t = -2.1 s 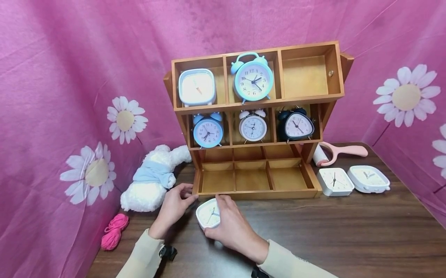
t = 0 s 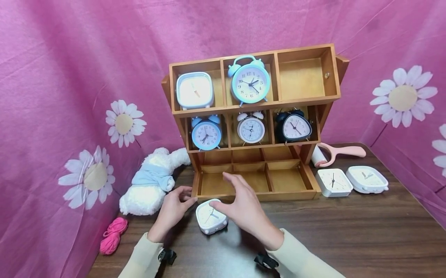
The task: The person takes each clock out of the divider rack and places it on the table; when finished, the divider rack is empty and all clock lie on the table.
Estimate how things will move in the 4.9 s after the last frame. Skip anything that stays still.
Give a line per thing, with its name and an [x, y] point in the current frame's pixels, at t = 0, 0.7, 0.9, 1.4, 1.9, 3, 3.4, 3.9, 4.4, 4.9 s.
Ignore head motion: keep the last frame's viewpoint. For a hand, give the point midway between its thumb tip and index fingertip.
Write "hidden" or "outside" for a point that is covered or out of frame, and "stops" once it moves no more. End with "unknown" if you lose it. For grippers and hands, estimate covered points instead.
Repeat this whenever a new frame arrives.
right hand: [220, 189] [263, 155] [285, 143] [309, 132] [316, 127] [305, 128] stops

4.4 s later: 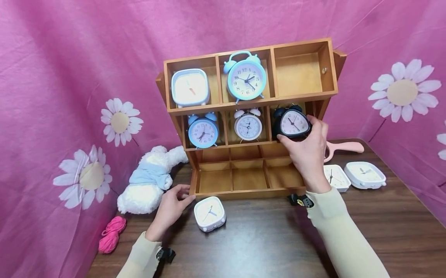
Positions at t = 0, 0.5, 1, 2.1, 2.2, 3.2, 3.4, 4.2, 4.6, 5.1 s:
dark teal triangular alarm clock: [293, 124] [294, 123] [295, 127] [296, 141] [294, 144] [270, 180] [266, 188] [255, 206] [251, 210] [245, 213]
right hand: [300, 125] [300, 125] [302, 129] [303, 144] [302, 147] [276, 184] [272, 192] [261, 209] [256, 214] [250, 218]

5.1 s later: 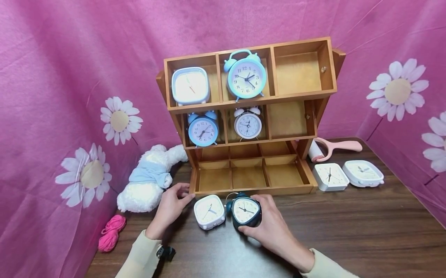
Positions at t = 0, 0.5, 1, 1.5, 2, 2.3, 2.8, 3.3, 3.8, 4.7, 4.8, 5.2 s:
dark teal triangular alarm clock: [245, 211] [243, 212] [237, 214] stops
right hand: [250, 216] [248, 217] [244, 219] [244, 217] [248, 201] [247, 193] [248, 175] [252, 157] [252, 142] [253, 126] stops

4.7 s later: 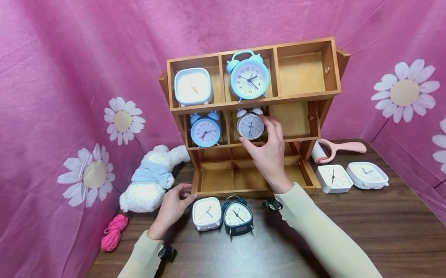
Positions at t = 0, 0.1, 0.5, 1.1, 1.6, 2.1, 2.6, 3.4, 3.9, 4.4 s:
white round twin-bell alarm clock: [250, 126] [250, 126] [251, 126] [250, 126] [250, 126] [250, 126] [252, 128] [256, 139] [258, 149] [265, 159]
right hand: [255, 127] [255, 127] [255, 126] [255, 125] [255, 126] [254, 125] [256, 128] [260, 139] [263, 148] [269, 160]

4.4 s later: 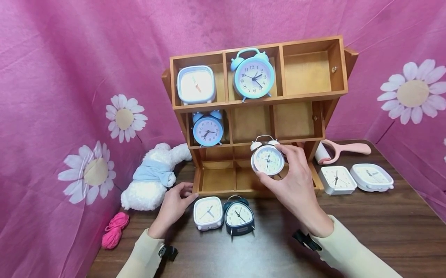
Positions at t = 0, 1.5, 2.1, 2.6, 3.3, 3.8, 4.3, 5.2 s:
white round twin-bell alarm clock: [268, 160] [278, 201] [275, 212] [271, 215] [269, 215] [269, 216] [268, 217] [265, 219]
right hand: [272, 161] [284, 203] [278, 214] [275, 218] [271, 218] [272, 216] [273, 209] [260, 191]

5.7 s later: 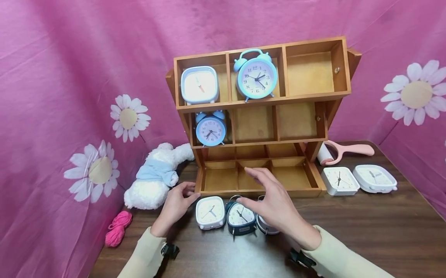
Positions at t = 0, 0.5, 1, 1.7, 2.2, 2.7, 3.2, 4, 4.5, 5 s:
right hand: [246, 185] [236, 168] [225, 152] [218, 137] [215, 133] [215, 131] [214, 131] [213, 131] [214, 130] [213, 135]

